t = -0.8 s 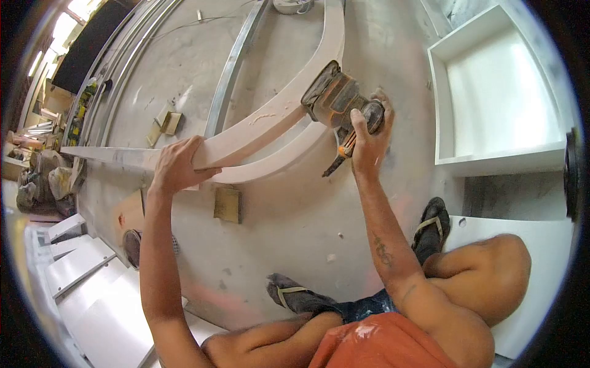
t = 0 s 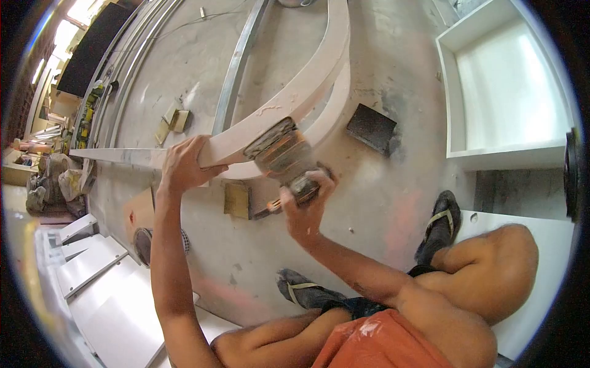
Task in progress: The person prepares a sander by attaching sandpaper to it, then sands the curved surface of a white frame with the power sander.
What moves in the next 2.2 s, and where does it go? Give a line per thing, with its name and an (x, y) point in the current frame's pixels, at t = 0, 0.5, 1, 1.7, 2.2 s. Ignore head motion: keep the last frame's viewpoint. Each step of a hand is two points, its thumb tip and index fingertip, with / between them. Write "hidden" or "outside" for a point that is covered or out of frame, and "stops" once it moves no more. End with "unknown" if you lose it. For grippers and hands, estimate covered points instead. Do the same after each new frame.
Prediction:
orange and black power sander: (289, 164) (346, 109) (291, 152) (355, 89) (304, 145)
left hand: (222, 164)/(208, 138) (223, 164)/(208, 138) (223, 166)/(210, 140) (228, 163)/(214, 136) (245, 158)/(229, 129)
right hand: (284, 188)/(309, 170) (357, 125)/(373, 106) (290, 180)/(313, 162) (371, 94)/(381, 82) (304, 168)/(321, 154)

